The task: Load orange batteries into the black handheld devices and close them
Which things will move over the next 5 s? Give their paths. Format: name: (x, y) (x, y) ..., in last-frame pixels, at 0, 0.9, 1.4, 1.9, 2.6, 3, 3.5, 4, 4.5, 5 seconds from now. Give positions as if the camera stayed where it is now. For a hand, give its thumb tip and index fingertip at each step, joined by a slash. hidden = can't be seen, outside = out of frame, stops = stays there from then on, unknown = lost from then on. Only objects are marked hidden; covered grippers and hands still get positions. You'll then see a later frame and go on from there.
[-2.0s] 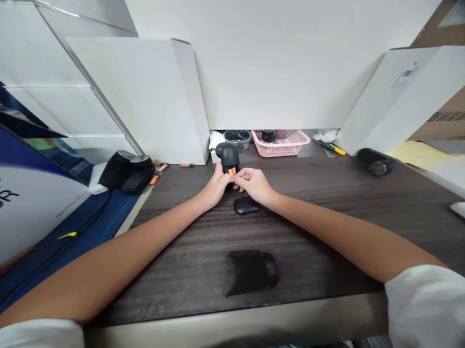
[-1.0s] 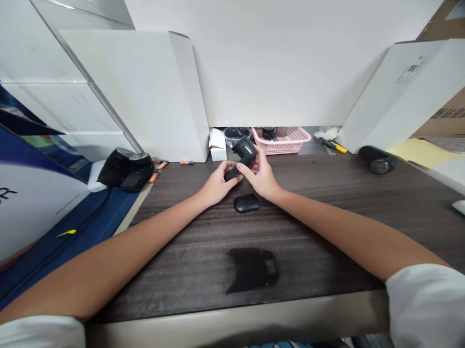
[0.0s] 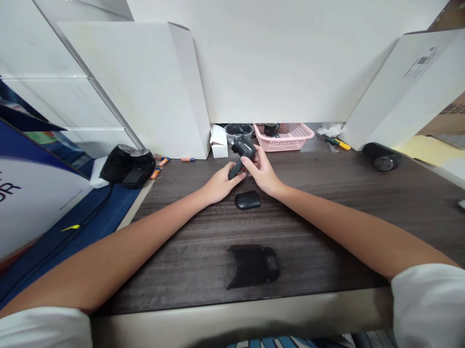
black handheld device: (242, 154) (238, 159) (242, 160) (241, 163) (244, 163) (231, 160) (239, 164) (230, 161) stops
orange battery: hidden hidden hidden hidden hidden hidden (238, 177) (219, 174) hidden hidden
left hand: (247, 174)/(244, 172) (248, 179)/(246, 165) (239, 162)/(249, 185) (245, 169)/(244, 189) (247, 171)/(244, 187) (248, 183)/(246, 175) (237, 179)/(239, 173) (219, 152)/(229, 169) (222, 148)/(227, 170) (222, 148)/(230, 171)
right hand: (242, 159)/(246, 148) (234, 175)/(241, 143) (245, 154)/(245, 157) (242, 160)/(240, 154) (247, 153)/(244, 160) (236, 174)/(240, 147) (252, 150)/(247, 150) (244, 156)/(239, 148) (234, 170)/(236, 149) (234, 170)/(236, 149)

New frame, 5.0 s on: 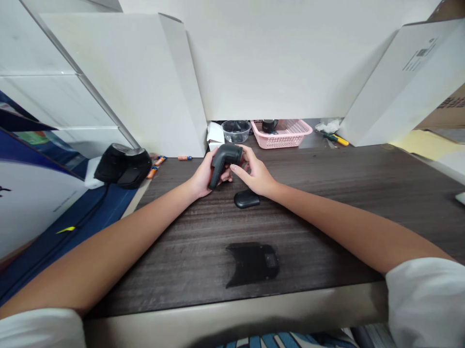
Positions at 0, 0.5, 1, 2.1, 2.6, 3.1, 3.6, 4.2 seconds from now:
left hand: (219, 146)/(227, 169) (220, 145)/(231, 168) (222, 146)/(232, 170) (222, 148)/(234, 169) (223, 147)/(234, 169) (223, 146)/(237, 166) (223, 146)/(236, 167) (222, 144)/(231, 164)

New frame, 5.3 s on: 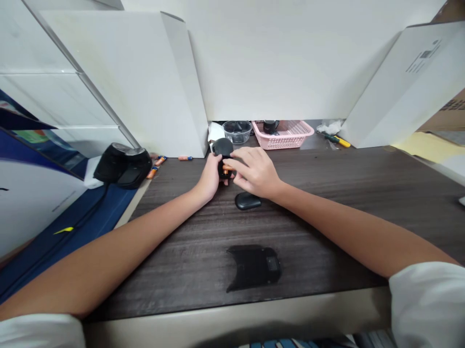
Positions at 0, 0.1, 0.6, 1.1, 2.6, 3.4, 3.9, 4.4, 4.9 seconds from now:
black handheld device: (222, 155) (218, 153) (221, 155) (219, 153) (220, 152) (225, 154) (226, 155) (231, 160) (232, 162)
black rounded battery cover: (248, 200) (248, 200) (239, 191) (238, 187) (225, 168) (228, 166) (228, 167) (230, 171) (231, 171)
orange battery: (228, 171) (234, 178) (241, 173) stops
left hand: (224, 154)/(224, 157) (224, 154)/(219, 156) (224, 160)/(222, 159) (224, 157)/(220, 155) (228, 156)/(224, 154) (232, 156)/(230, 152) (233, 156)/(231, 154) (238, 162)/(237, 159) (238, 163)/(237, 161)
right hand: (239, 172)/(224, 164) (241, 171)/(232, 165) (226, 199)/(230, 191) (231, 197)/(230, 184) (229, 180)/(238, 184) (228, 180)/(230, 152) (227, 182)/(231, 160) (227, 184)/(229, 145) (228, 186)/(228, 150)

